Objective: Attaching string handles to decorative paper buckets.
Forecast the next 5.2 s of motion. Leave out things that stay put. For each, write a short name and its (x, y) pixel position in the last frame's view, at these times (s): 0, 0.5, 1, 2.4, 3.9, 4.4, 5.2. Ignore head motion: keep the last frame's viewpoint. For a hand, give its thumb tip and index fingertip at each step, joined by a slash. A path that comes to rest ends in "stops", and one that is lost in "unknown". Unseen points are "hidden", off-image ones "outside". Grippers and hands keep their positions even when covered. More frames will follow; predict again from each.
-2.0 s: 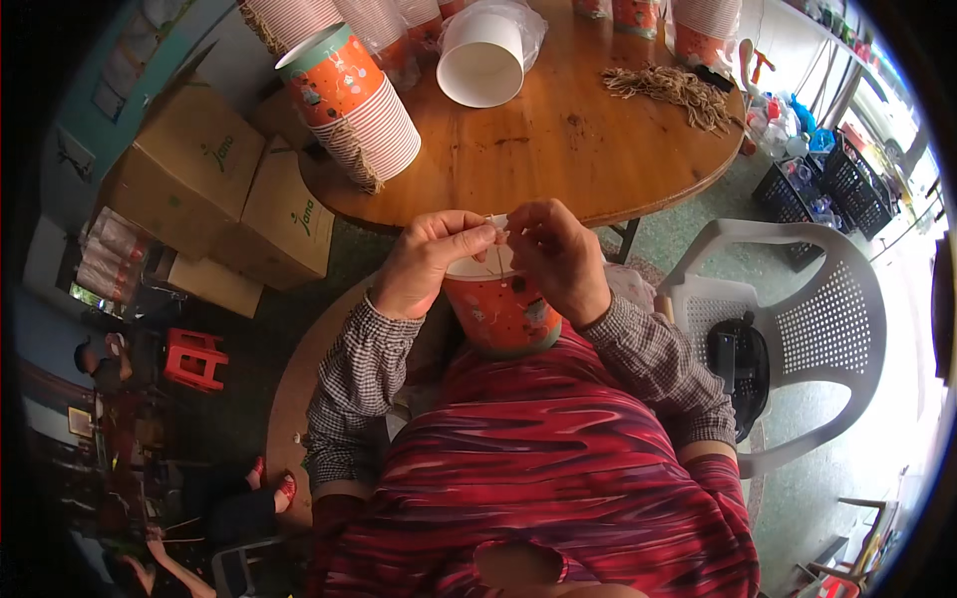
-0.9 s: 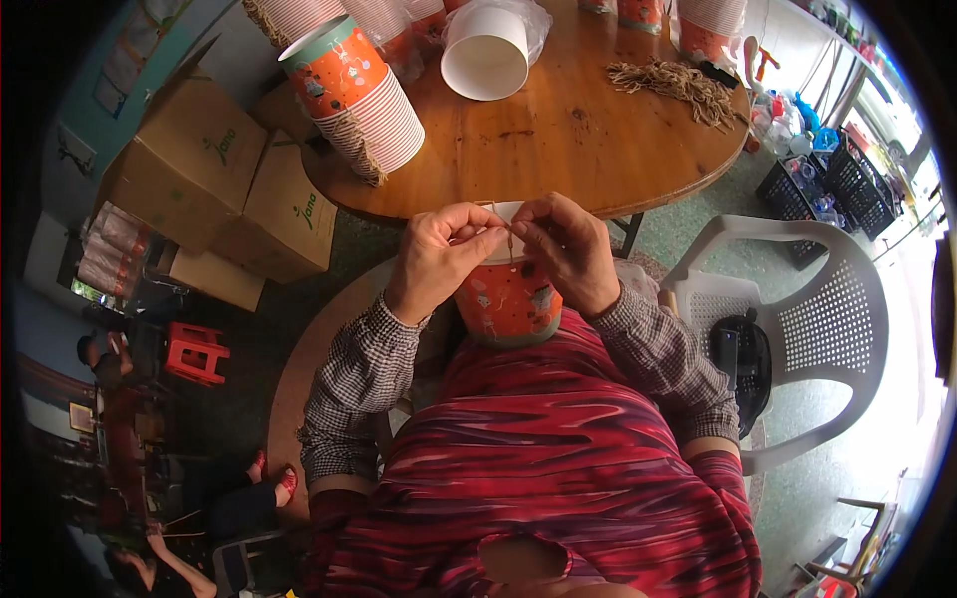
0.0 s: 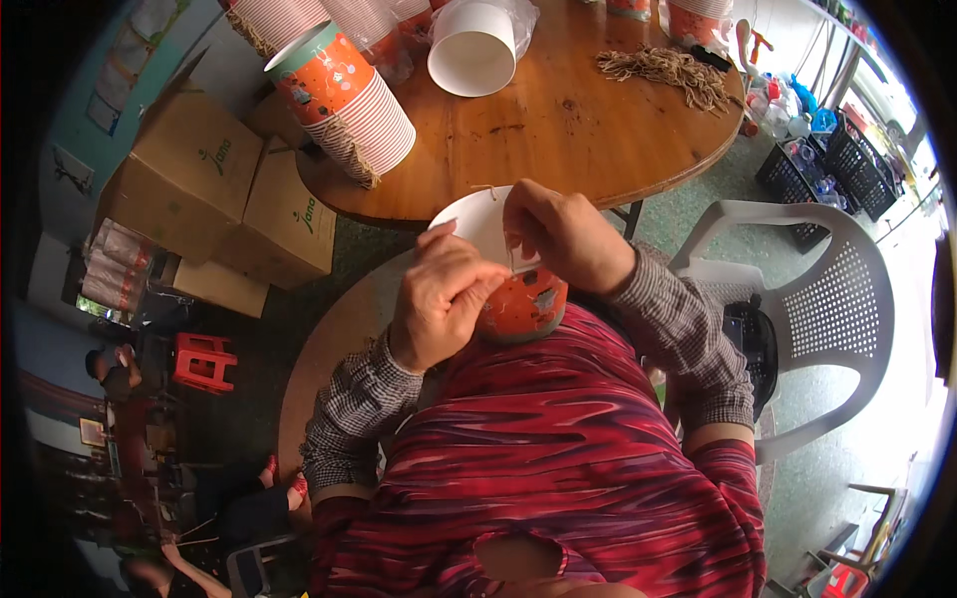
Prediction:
orange paper bucket with green base: (508, 277) (515, 273) (530, 268) (536, 260) (496, 254) stops
tan twine string: (510, 257) (504, 243) (509, 229) (520, 224) (520, 207) (505, 227) (554, 252)
left hand: (501, 273)/(500, 274) (484, 233)/(476, 222) (503, 246)/(498, 222) (500, 246)/(496, 236) (494, 272)/(493, 256) (502, 277)/(510, 264) (500, 305)/(513, 296)
right hand: (520, 217)/(522, 222) (514, 222)/(519, 213) (522, 199)/(520, 191) (538, 201)/(536, 190) (567, 273)/(563, 252) (540, 284)/(539, 275) (561, 249)/(549, 231)

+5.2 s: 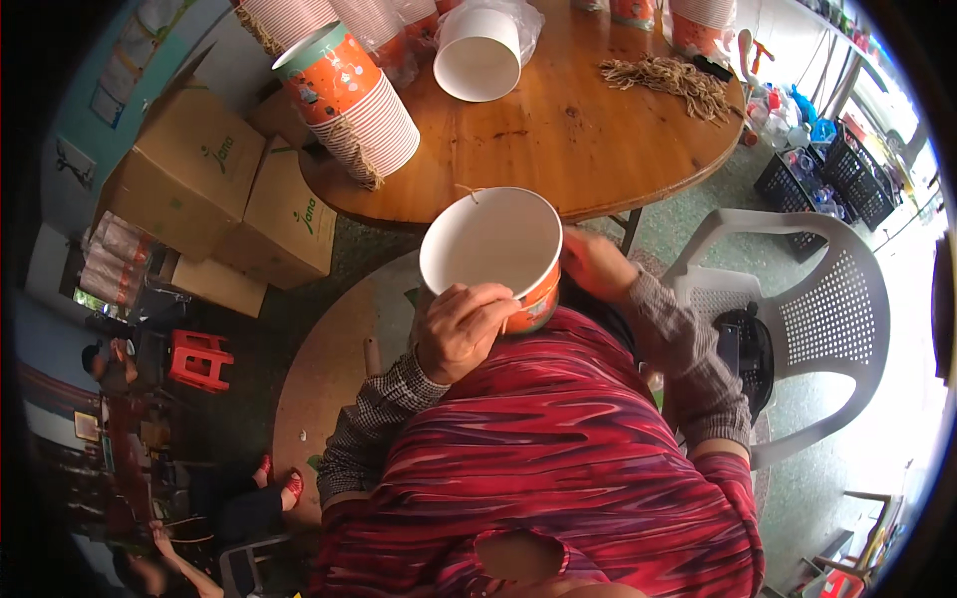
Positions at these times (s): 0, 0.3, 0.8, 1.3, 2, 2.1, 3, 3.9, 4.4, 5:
orange paper bucket with green base: (498, 259) (481, 256) (470, 191) (355, 11) (333, 73) (334, 74) (315, 85) stops
tan twine string: (556, 257) (506, 266) (486, 180) hidden hidden hidden hidden hidden hidden hidden
left hand: (502, 309)/(515, 300) (470, 279)/(472, 267) (432, 222)/(428, 205) (494, 271)/(496, 259) (482, 279)/(477, 257) (484, 282)/(479, 258) (484, 293)/(484, 282) (558, 137)/(563, 142) (531, 96)/(553, 122) (519, 108)/(516, 114)
right hand: (562, 255)/(550, 236) (559, 301)/(552, 290) (536, 235)/(537, 238) outside (307, 41)/(318, 30) (308, 42)/(319, 31) (576, 35)/(581, 38) (624, 82)/(624, 82) (569, 97)/(568, 98) (539, 115)/(541, 113)

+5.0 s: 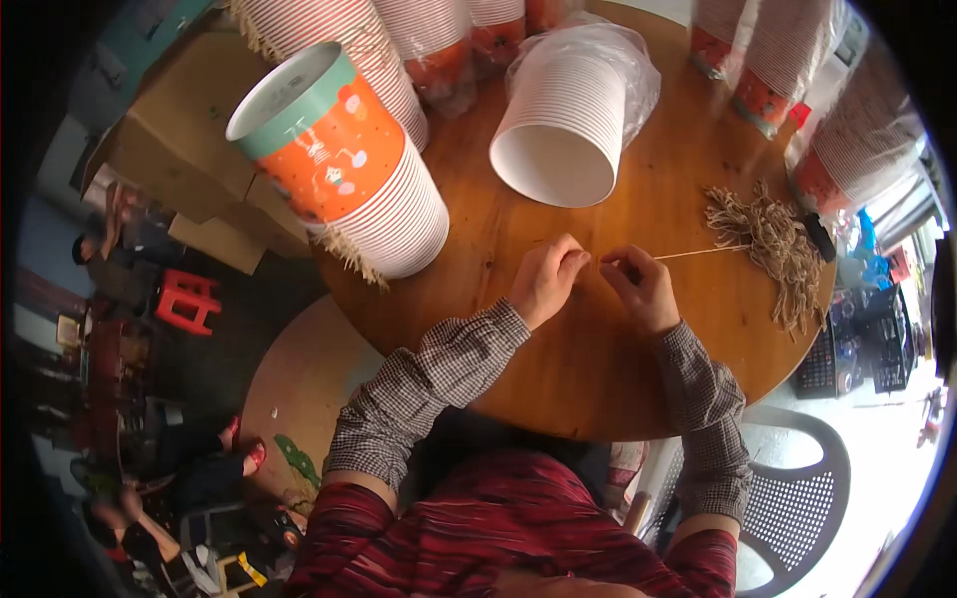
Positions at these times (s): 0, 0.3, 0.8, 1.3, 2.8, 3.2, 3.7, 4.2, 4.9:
orange paper bucket with green base: (553, 161) (553, 161) (553, 161) (572, 160) (563, 204) (564, 206) (565, 206) (567, 204) (508, 203)
tan twine string: (676, 254) (669, 245) (701, 237) (696, 239) (667, 267) (659, 264) stops
left hand: (585, 251)/(578, 254) (573, 240)/(572, 236) (521, 176)/(505, 154) (520, 168)/(508, 165) (542, 267)/(539, 250) (544, 261)/(541, 244) (553, 265)/(552, 249) (553, 271)/(552, 261) (558, 255)/(558, 248)
right hand: (608, 267)/(610, 262) (600, 254)/(603, 246) (645, 211)/(642, 210) (653, 182)/(647, 181) (583, 275)/(581, 275) (574, 279)/(576, 277) (572, 281)/(579, 278) (569, 272)/(575, 267) (569, 273)/(576, 254)

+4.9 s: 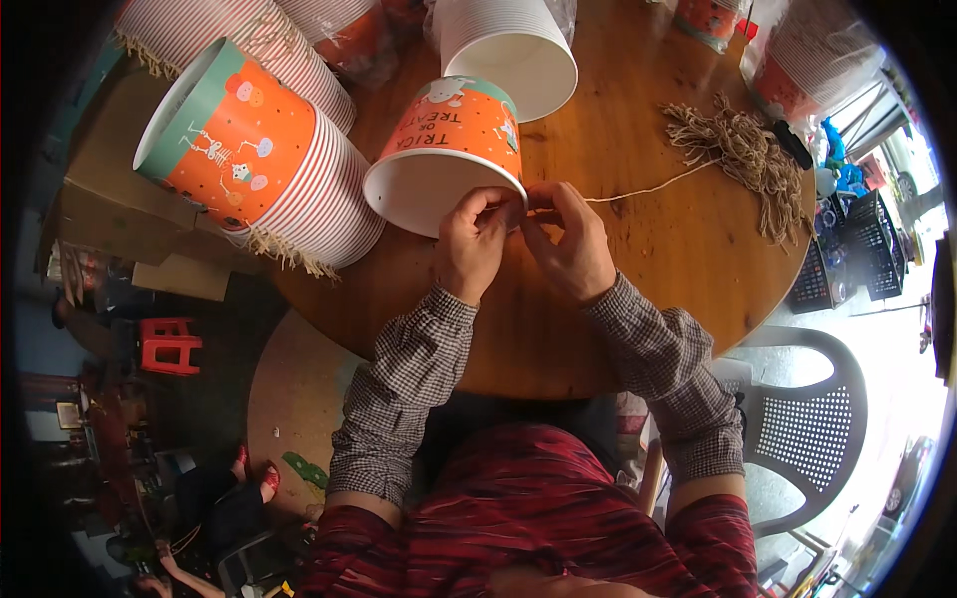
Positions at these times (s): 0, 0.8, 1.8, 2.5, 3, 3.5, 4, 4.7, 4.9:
orange paper bucket with green base: (447, 157) (441, 183) (502, 477) (514, 511) (515, 509) (516, 513) (518, 517) stops
tan twine string: (628, 194) (635, 203) (595, 387) (600, 434) (601, 444) (603, 447) (601, 453) (592, 479) (595, 472)
left hand: (514, 203)/(514, 196) (539, 255)/(539, 244) (572, 425)/(561, 410) (587, 469)/(583, 462) (587, 474)/(582, 463) (583, 469)/(578, 458) (585, 473)/(582, 466) (589, 478)/(587, 460) (589, 480)/(586, 460)
right hand: (530, 220)/(533, 198) (539, 247)/(532, 222) (597, 410)/(585, 417) (613, 455)/(617, 439) (605, 457)/(599, 447) (612, 465)/(600, 443) (617, 444)/(607, 440) (605, 479)/(601, 466) (596, 465)/(597, 453)

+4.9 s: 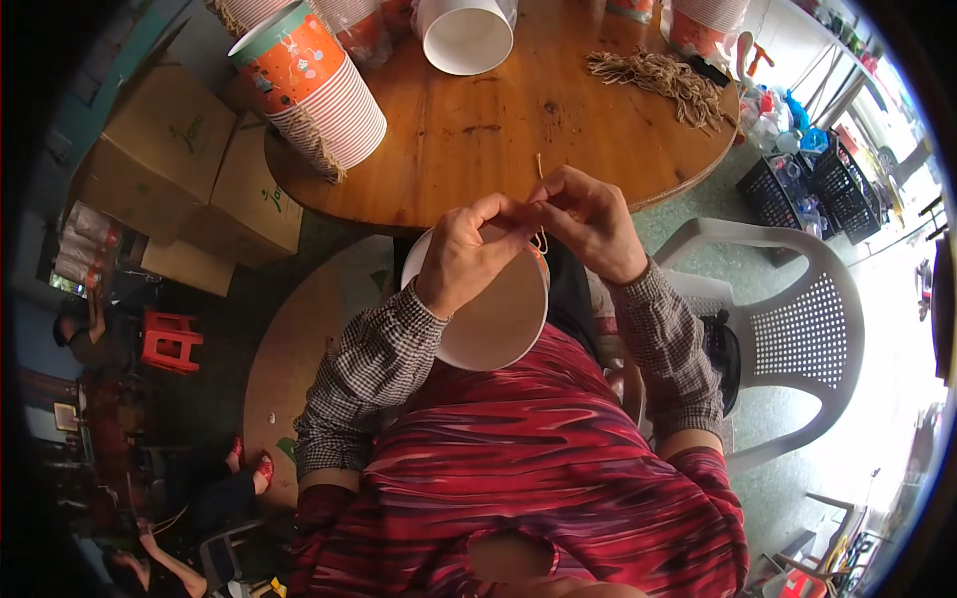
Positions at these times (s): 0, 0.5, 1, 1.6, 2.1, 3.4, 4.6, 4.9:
orange paper bucket with green base: (480, 299) (513, 297) (505, 299) (498, 298) (493, 299) (518, 298) (504, 286) (501, 283)
tan twine string: (540, 224) (534, 213) (542, 208) (538, 206) (524, 214) (513, 216) (508, 230) (508, 237)
left hand: (535, 227)/(531, 217) (521, 228)/(523, 216) (516, 220)/(524, 215) (489, 232)/(499, 214) (503, 233)/(498, 229) (509, 228)/(517, 237) (490, 240)/(493, 247) (482, 237)/(495, 245)
right hand: (536, 208)/(537, 205) (546, 191)/(547, 186) (539, 243)/(527, 228) (518, 241)/(514, 235) (522, 243)/(515, 240) (518, 234)/(518, 225) (538, 223)/(539, 214) (532, 239)/(528, 229)

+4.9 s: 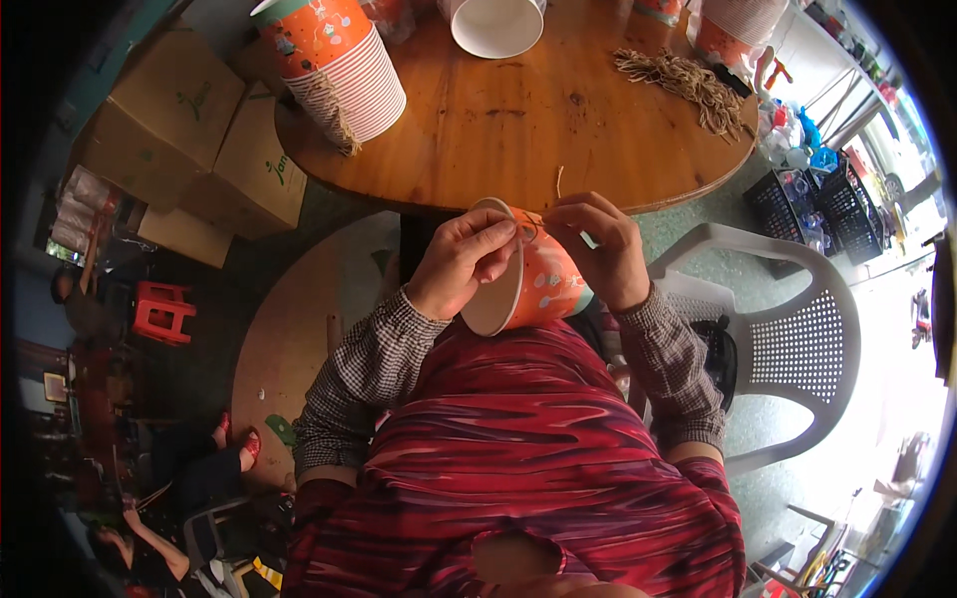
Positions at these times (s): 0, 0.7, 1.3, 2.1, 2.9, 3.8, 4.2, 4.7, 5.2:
tan twine string: (534, 224) (535, 224) (548, 225) (551, 218) (569, 190) (547, 239) (547, 241) (567, 188) (546, 220)
left hand: (508, 222)/(520, 231) (525, 236)/(533, 242) (520, 229)/(522, 232) (517, 240)/(523, 241) (514, 233)/(528, 236) (526, 246)/(532, 246) (521, 246)/(524, 234) (531, 246)/(535, 235) (530, 246)/(534, 239)
right hand: (557, 229)/(556, 218) (540, 230)/(537, 222) (542, 246)/(545, 237) (540, 245)/(541, 232) (546, 243)/(549, 229) (563, 236)/(560, 233) (571, 234)/(569, 229) (548, 237)/(549, 218) (552, 229)/(548, 206)

